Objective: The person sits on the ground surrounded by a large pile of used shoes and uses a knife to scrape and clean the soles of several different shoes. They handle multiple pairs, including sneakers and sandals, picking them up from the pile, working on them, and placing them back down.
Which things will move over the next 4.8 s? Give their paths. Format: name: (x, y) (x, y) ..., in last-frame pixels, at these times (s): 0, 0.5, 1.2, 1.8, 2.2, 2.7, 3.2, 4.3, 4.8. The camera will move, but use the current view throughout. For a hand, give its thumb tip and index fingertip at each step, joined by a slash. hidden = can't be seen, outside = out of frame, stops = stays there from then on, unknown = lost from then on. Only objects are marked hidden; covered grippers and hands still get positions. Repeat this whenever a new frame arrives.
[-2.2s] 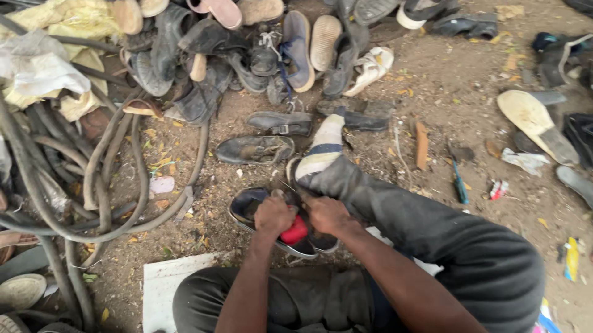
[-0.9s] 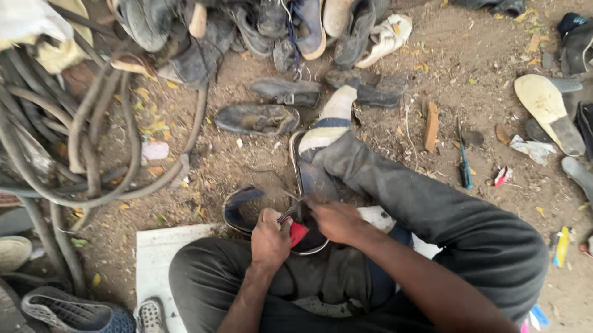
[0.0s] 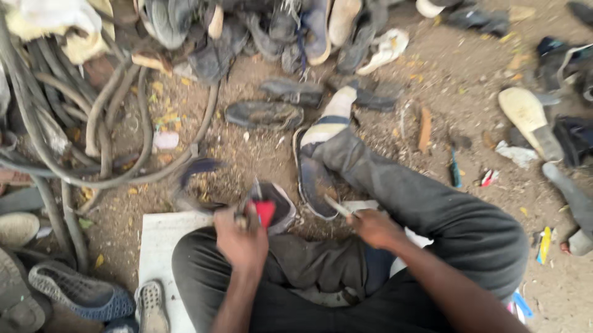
knife with orange handle: (341, 209) (327, 210) (346, 210) (340, 217) (319, 207) (316, 214) (321, 213) (336, 191) (340, 186)
navy sneaker upper with red lining: (246, 203) (268, 188) (276, 190) (277, 194) (273, 187) (204, 164) hidden hidden hidden
dusty black leather shoe: (264, 115) (264, 115) (264, 115) (264, 115) (264, 115) (264, 115) (264, 115) (265, 118) (279, 167)
left hand: (257, 210)/(248, 213) (293, 189)/(281, 170) (307, 212)/(290, 177) (309, 212)/(292, 177) (303, 201)/(286, 173) (215, 161)/(204, 144) (327, 165)/(315, 157) (278, 145)/(282, 135) (291, 189)/(274, 169)
right hand: (347, 220)/(353, 226) (334, 222)/(339, 224) (352, 223)/(358, 224) (347, 227)/(355, 228) (327, 217)/(331, 217) (322, 225)/(327, 226) (328, 225)/(332, 222) (343, 209)/(346, 206) (345, 206)/(349, 202)

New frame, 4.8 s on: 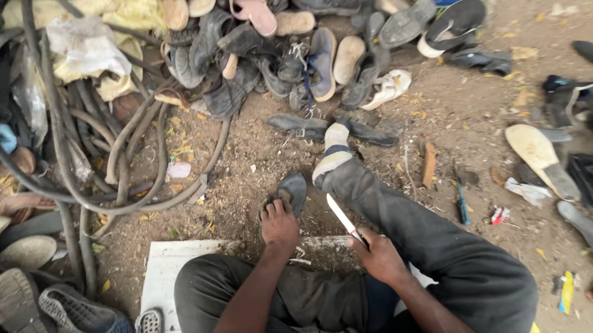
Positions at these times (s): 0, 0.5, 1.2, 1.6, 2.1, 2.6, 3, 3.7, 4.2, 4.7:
knife with orange handle: (345, 220) (331, 230) (323, 226) (317, 231) (303, 231) (300, 242) (295, 239) (295, 238) (303, 253) (304, 260)
dusty black leather shoe: (285, 199) (290, 196) (286, 205) (285, 208) (286, 208) (284, 208) (280, 206) (287, 208) (296, 213) (306, 218)
left hand: (298, 220)/(281, 200) (300, 209)/(299, 195) (298, 217)/(302, 203) (298, 214)/(299, 214) (298, 214)/(299, 213) (296, 217)/(297, 215) (285, 228)/(274, 209) (291, 221)/(283, 212) (295, 228)/(284, 226) (303, 228)/(290, 222)
right hand: (349, 240)/(355, 236) (340, 252)/(345, 248) (328, 237)/(330, 231) (318, 236)/(322, 241) (306, 241)/(303, 249) (300, 249)/(296, 253) (295, 246)/(295, 256) (295, 238)/(292, 246) (304, 256)/(301, 263) (303, 271)/(304, 269)

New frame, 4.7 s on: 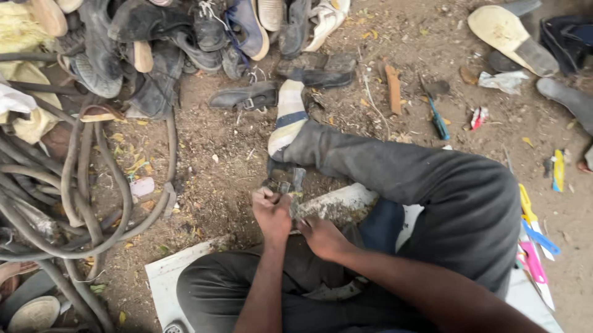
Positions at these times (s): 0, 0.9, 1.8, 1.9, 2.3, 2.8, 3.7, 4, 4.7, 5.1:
knife with orange handle: (302, 222) (322, 224) (317, 203) (317, 201) (315, 193) (303, 205) (299, 221) (311, 230) (325, 235) (330, 254)
dusty black leather shoe: (284, 186) (311, 181) (315, 183) (318, 182) (296, 178) (284, 190) (274, 195) (278, 187) (293, 205) (299, 205)
left hand: (286, 195)/(271, 195) (316, 199)/(301, 191) (299, 196)/(300, 177) (296, 200)/(300, 183) (302, 186)/(297, 187) (287, 185)/(287, 190) (257, 175)/(259, 186) (287, 194)/(269, 192) (302, 200)/(301, 214) (298, 198)/(290, 219)
right hand: (305, 233)/(305, 231) (319, 233)/(318, 237) (306, 212)/(310, 218) (308, 210)/(311, 221) (312, 197)/(315, 196) (304, 218)/(309, 218) (304, 236)/(308, 235) (309, 235)/(315, 237) (320, 241)/(330, 246) (330, 273)/(328, 262)

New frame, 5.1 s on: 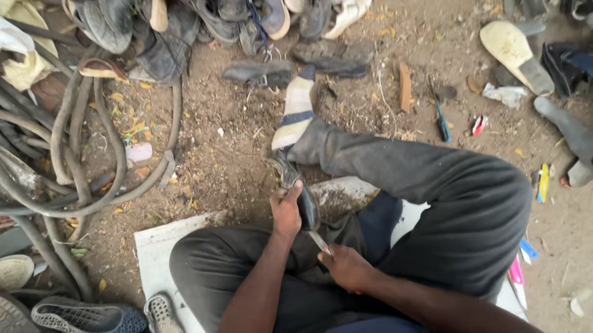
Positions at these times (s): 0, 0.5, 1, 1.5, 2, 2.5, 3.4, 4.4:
knife with orange handle: (321, 243) (309, 245) (283, 187) (300, 197) (319, 208) (292, 213) (315, 174) (315, 195)
dusty black leather shoe: (296, 191) (291, 189) (259, 196) (261, 213) (262, 179) (206, 160) hidden hidden
brown shoe sole: hidden (306, 194) (290, 196) (294, 193) (294, 193) (294, 193) (301, 190) hidden
left hand: (296, 185)/(286, 204) (277, 181)/(284, 182) (278, 216)/(270, 217) (288, 237)/(278, 247) (281, 184)/(262, 186) (255, 148)/(245, 151) (295, 190)/(283, 200) (258, 96)/(242, 77)
right hand: (319, 262)/(317, 250) (302, 241)/(306, 248) (297, 200)/(294, 194) (309, 227)/(296, 216) (325, 217)/(321, 206) (310, 226)/(301, 210) (321, 194)/(321, 173) (327, 217)/(326, 195)

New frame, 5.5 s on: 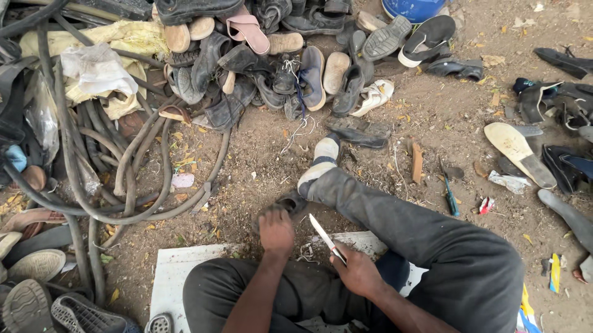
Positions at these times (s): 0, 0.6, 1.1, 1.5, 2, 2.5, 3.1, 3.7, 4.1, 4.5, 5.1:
knife with orange handle: (326, 239) (307, 229) (307, 241) (300, 239) (292, 239) (300, 270) (322, 278) (308, 292) (311, 267) (322, 277) (321, 265)
black shoe with buckle strap: (282, 209) (283, 214) (285, 211) (284, 209) (284, 209) (293, 216) (312, 234) (312, 231) (315, 235) (327, 234) (328, 227)
left hand: (288, 223)/(281, 212) (296, 228)/(289, 227) (290, 224)/(282, 226) (286, 222)/(282, 224) (285, 221)/(281, 223) (285, 223)/(283, 227) (308, 232)/(304, 234) (299, 222)/(298, 225) (307, 260)/(312, 246) (334, 238)/(330, 230) (325, 245)/(328, 234)
right hand: (333, 257)/(334, 243) (313, 245)/(315, 239) (309, 249)/(310, 247) (307, 246)/(303, 252) (288, 245)/(289, 251) (303, 277)/(302, 269) (319, 284)/(319, 280) (306, 289)/(304, 286) (309, 272)/(308, 281) (316, 282)/(319, 285) (314, 266)/(315, 269)

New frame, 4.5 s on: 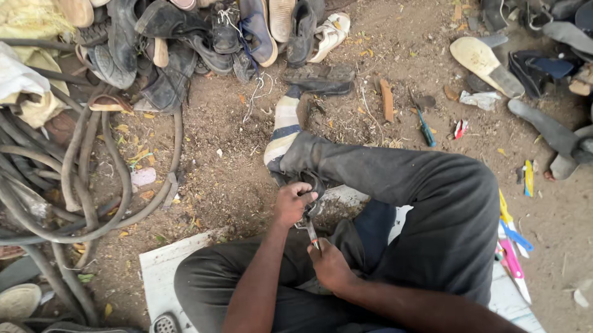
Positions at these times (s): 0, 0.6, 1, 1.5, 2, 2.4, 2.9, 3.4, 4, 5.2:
knife with orange handle: (312, 234) (308, 223) (318, 210) (295, 190) (299, 225) (283, 234) (316, 208) (293, 207) (298, 240) (272, 209)
black shoe with buckle strap: (306, 194) (304, 190) (278, 189) (266, 191) (264, 190) (255, 186) (276, 184) (274, 182) (277, 193) (256, 206)
left hand: (315, 195)/(310, 188) (307, 204)/(309, 193) (295, 190)/(289, 191) (281, 179)/(275, 177) (269, 180)/(268, 177) (243, 179)/(243, 175) (273, 195)/(266, 188) (286, 200)/(278, 196) (282, 197)/(283, 193) (260, 214)/(248, 218)
right hand: (307, 241)/(311, 243) (302, 226)/(304, 229) (314, 216)/(318, 214) (295, 203)/(299, 202) (293, 225)/(294, 217) (293, 247)/(296, 242) (322, 223)/(325, 222) (296, 217)/(298, 214) (292, 249)/(297, 245) (284, 225)/(288, 222)

